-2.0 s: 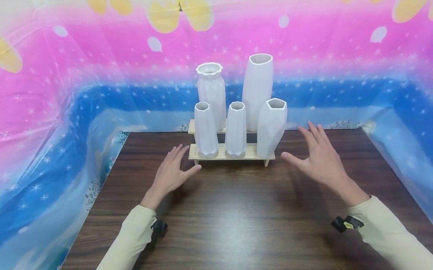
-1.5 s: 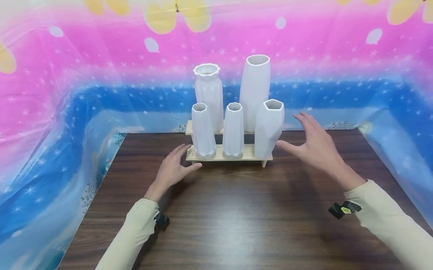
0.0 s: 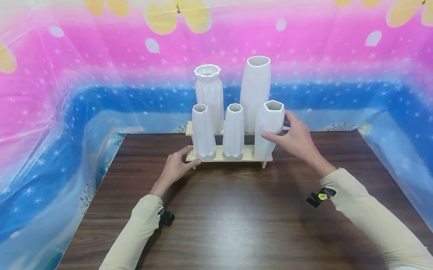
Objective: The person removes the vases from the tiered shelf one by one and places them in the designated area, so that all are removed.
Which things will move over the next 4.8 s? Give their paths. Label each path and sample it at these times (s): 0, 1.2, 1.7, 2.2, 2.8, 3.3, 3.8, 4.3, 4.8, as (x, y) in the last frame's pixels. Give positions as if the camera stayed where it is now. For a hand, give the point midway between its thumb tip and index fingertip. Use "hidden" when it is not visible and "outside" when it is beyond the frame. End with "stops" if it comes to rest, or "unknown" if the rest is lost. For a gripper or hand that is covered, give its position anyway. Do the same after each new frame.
white faceted vase with pentagonal mouth: (269, 130) (271, 130) (273, 129) (278, 128) (289, 126) (298, 123) (305, 121) (314, 120) (322, 118)
right hand: (263, 123) (264, 123) (266, 123) (272, 122) (284, 119) (293, 117) (300, 115) (309, 115) (316, 113)

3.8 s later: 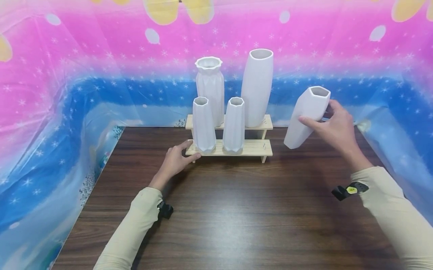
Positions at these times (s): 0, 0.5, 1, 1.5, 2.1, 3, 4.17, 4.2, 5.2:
white faceted vase with pentagonal mouth: (306, 117) (315, 116) (323, 114) (329, 112) (338, 111) (348, 111) (352, 115) stops
right hand: (302, 111) (310, 111) (317, 109) (324, 106) (332, 105) (342, 105) (347, 109) stops

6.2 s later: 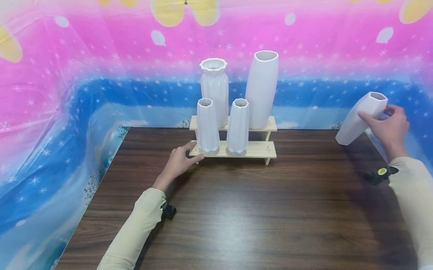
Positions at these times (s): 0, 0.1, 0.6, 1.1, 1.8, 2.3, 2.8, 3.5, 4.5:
right hand: (363, 109) (365, 109) (372, 106) (367, 103) (336, 106) (313, 111) (290, 115) (264, 118) (239, 124)

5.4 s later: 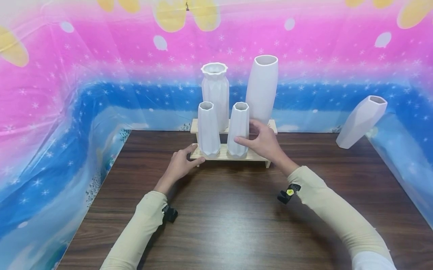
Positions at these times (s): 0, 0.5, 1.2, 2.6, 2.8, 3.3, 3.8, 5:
slim white ribbed vase: (239, 130) (239, 130) (240, 130) (262, 125) (267, 125) (283, 124) (299, 123) (320, 121)
right hand: (233, 131) (233, 130) (234, 130) (254, 126) (259, 126) (275, 125) (290, 123) (311, 121)

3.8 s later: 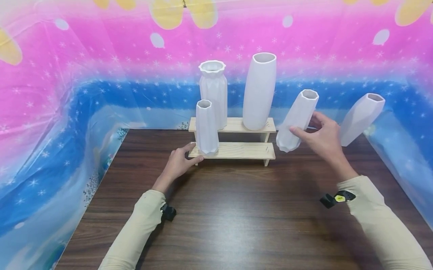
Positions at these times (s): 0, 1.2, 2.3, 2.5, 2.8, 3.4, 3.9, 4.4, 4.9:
slim white ribbed vase: (297, 121) (318, 119) (328, 117) (329, 117) (331, 118) stops
right hand: (288, 122) (309, 119) (319, 117) (320, 116) (321, 117) (321, 119) (322, 120) (326, 124) (325, 126)

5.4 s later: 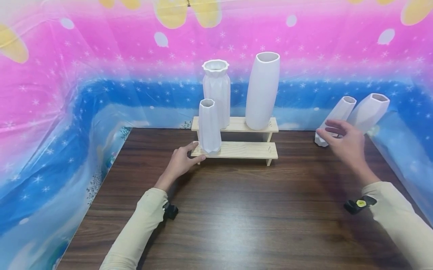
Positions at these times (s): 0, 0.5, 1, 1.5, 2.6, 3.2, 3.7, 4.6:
right hand: (312, 126) (289, 123) (261, 125) (236, 128) (210, 125) (205, 126) (206, 126) (214, 124)

